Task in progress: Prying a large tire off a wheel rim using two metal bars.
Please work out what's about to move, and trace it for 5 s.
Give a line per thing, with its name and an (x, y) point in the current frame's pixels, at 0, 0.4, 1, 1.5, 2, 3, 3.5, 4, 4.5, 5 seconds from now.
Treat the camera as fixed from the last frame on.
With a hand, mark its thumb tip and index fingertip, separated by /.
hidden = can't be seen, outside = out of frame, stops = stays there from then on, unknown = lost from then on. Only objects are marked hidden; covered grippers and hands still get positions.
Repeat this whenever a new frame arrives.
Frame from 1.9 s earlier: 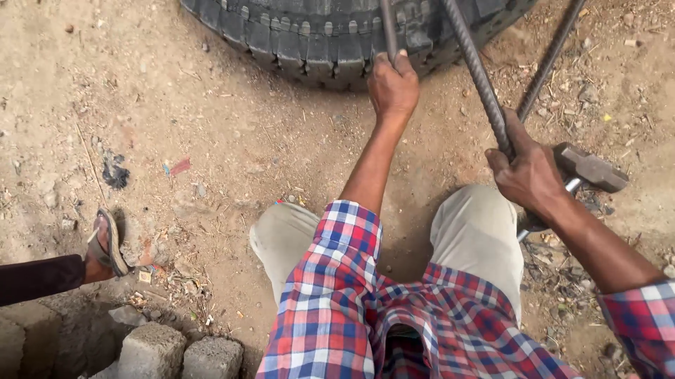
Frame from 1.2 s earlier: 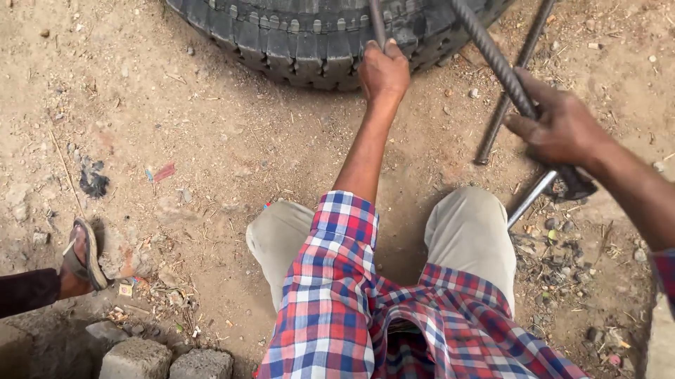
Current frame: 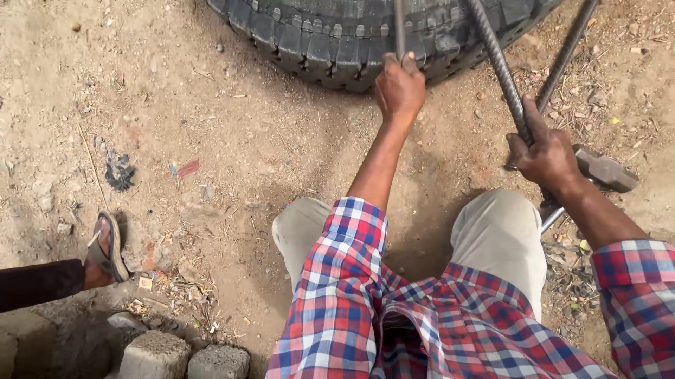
short smooth metal pry bar: (400, 27) (371, 25) (380, 27) (363, 24) (383, 26) outside outside outside (310, 2) outside
long ribbed metal pry bar: (508, 89) (509, 90) (494, 96) (463, 96) (489, 105) (515, 71) (410, 81) (450, 48) (366, 76) (382, 63)
left hand: (406, 61)/(402, 66) (377, 54)/(374, 60) (384, 53)/(381, 57) (368, 41)/(366, 51) (388, 53)/(382, 57) (338, 33)/(326, 31) (352, 30)/(342, 31) (311, 10)/(307, 12) (312, 26)/(304, 18) (278, 18)/(275, 18)
right hand: (510, 142)/(529, 102) (514, 138)/(532, 96) (488, 152)/(507, 98) (466, 153)/(487, 113) (477, 150)/(499, 99) (501, 115)/(521, 66) (400, 121)/(425, 70) (417, 52)/(430, 10) (349, 111)/(380, 61) (366, 97)/(389, 46)

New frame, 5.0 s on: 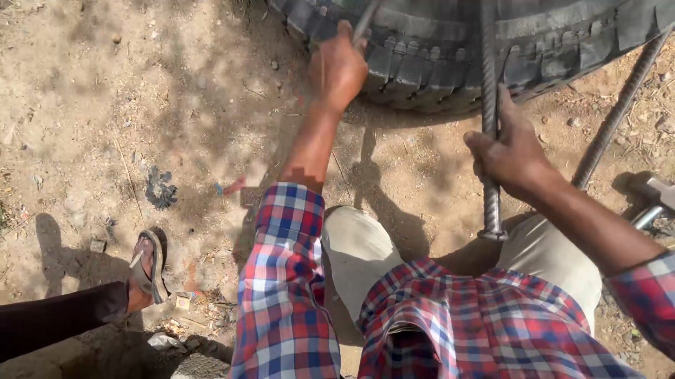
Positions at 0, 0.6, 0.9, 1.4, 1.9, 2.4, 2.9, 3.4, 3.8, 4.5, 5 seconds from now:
short smooth metal pry bar: (366, 19) (370, 31) (375, 10) (365, 17) outside outside outside outside outside (319, 4) outside
long ribbed metal pry bar: (489, 105) (467, 115) (469, 100) (432, 100) (450, 72) (424, 57) (403, 50) (379, 68) (371, 85) (374, 77) outside
left hand: (362, 50)/(354, 49) (375, 43)/(370, 49) (371, 33)/(364, 38) (354, 38)/(344, 33) (359, 19)/(351, 22) (341, 8)/(332, 10) (340, 0)/(330, 0) (321, 0)/outside (318, 31)/(306, 22) (325, 10)/(307, 2) outside
right hand: (470, 139)/(495, 88) (446, 130)/(477, 80) (443, 114)/(465, 75) (408, 114)/(436, 66) (430, 76)/(467, 24) (395, 91)/(416, 43) (375, 100)/(400, 72) (354, 109)/(385, 68) (352, 114)/(380, 83) (348, 98)/(360, 92) outside/(324, 2)

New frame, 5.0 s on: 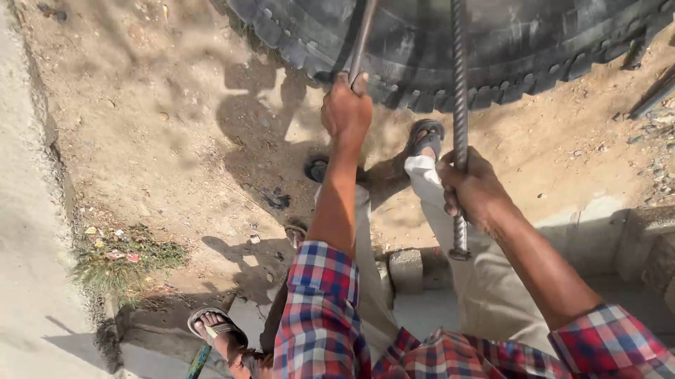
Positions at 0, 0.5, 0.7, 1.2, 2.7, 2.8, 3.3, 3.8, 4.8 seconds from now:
short smooth metal pry bar: (362, 40) outside outside outside outside outside outside hidden outside
long ribbed metal pry bar: (460, 121) (418, 78) (414, 70) (393, 39) outside outside outside outside outside
split metal lock ring: (543, 85) (543, 85) outside outside outside outside outside hidden hidden
left hand: (369, 63)/(354, 65) (330, 35)/(317, 41) (322, 36)/(309, 36) (298, 22)/(286, 34) outside outside outside unknown
right hand: (439, 155)/(444, 155) (377, 132)/(380, 126) (367, 122)/(368, 121) (348, 102)/(349, 97) outside outside outside outside outside

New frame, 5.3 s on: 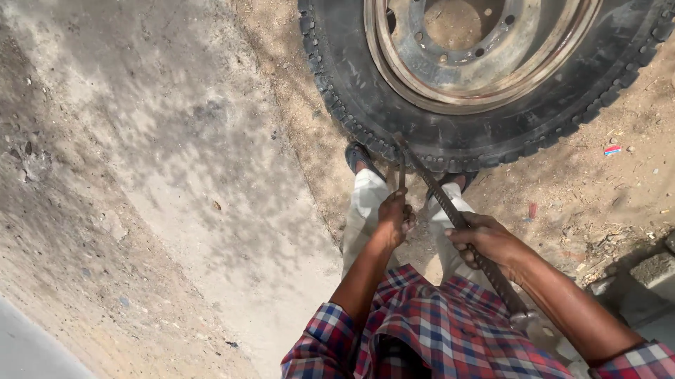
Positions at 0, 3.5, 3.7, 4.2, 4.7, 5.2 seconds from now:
short smooth metal pry bar: (402, 179) (311, 157) (294, 222) (287, 274) (276, 250) (218, 188)
long ribbed metal pry bar: (454, 216) (320, 180) (273, 249) (238, 288) (220, 272) (138, 222)
split metal lock ring: hidden (648, 70) (628, 76) (296, 119) hidden hidden
left hand: (405, 199)/(408, 192) (317, 186)/(302, 173) (296, 252)/(289, 244) (281, 295)/(280, 291) (261, 271)/(257, 270) (196, 213)/(189, 211)
right hand: (446, 234)/(447, 234) outside outside (279, 98)/(303, 85) unknown

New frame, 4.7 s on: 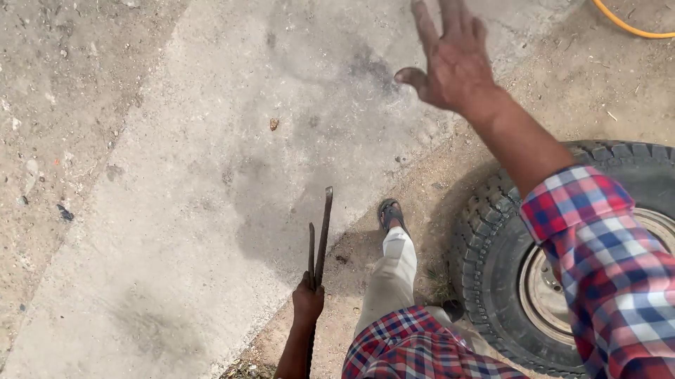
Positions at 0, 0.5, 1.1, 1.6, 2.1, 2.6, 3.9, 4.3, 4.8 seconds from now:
short smooth metal pry bar: (311, 253) (344, 166) (385, 110) (474, 207) (557, 126) (557, 126) hidden hidden hidden
long ribbed metal pry bar: (320, 268) (363, 187) (441, 128) (534, 245) outside stops
solid metal flange ring: (596, 279) (596, 279) (596, 279) (596, 279) (596, 279) (596, 279) (515, 305) (560, 305) (618, 298)
left hand: (319, 282)/(306, 270) (355, 198)/(342, 181) (404, 144)/(397, 138) (485, 247)/(484, 228) (505, 158)/(510, 137) (376, 331)/(370, 326) (477, 233)/(472, 232) (500, 245)/(500, 244) (529, 247)/(525, 247)

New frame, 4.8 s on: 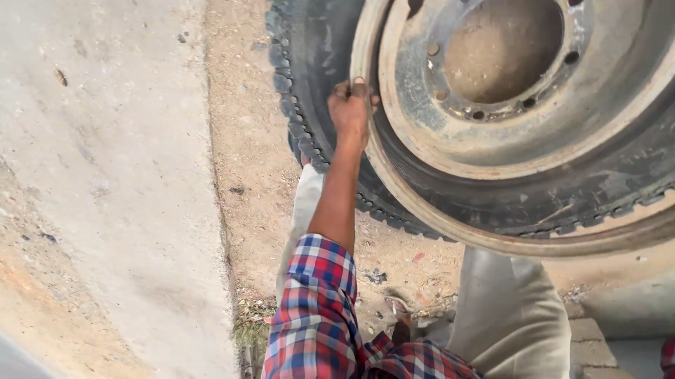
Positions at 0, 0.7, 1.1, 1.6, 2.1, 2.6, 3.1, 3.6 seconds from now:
solid metal flange ring: (538, 95) (404, 160) outside hidden hidden hidden hidden hidden
left hand: (359, 78)/(362, 80) (236, 187)/(245, 182) outside (307, 344)/(310, 341) (345, 329)/(333, 306) (449, 265)/(462, 267) (517, 242)/(532, 231) (513, 229)/(521, 218)

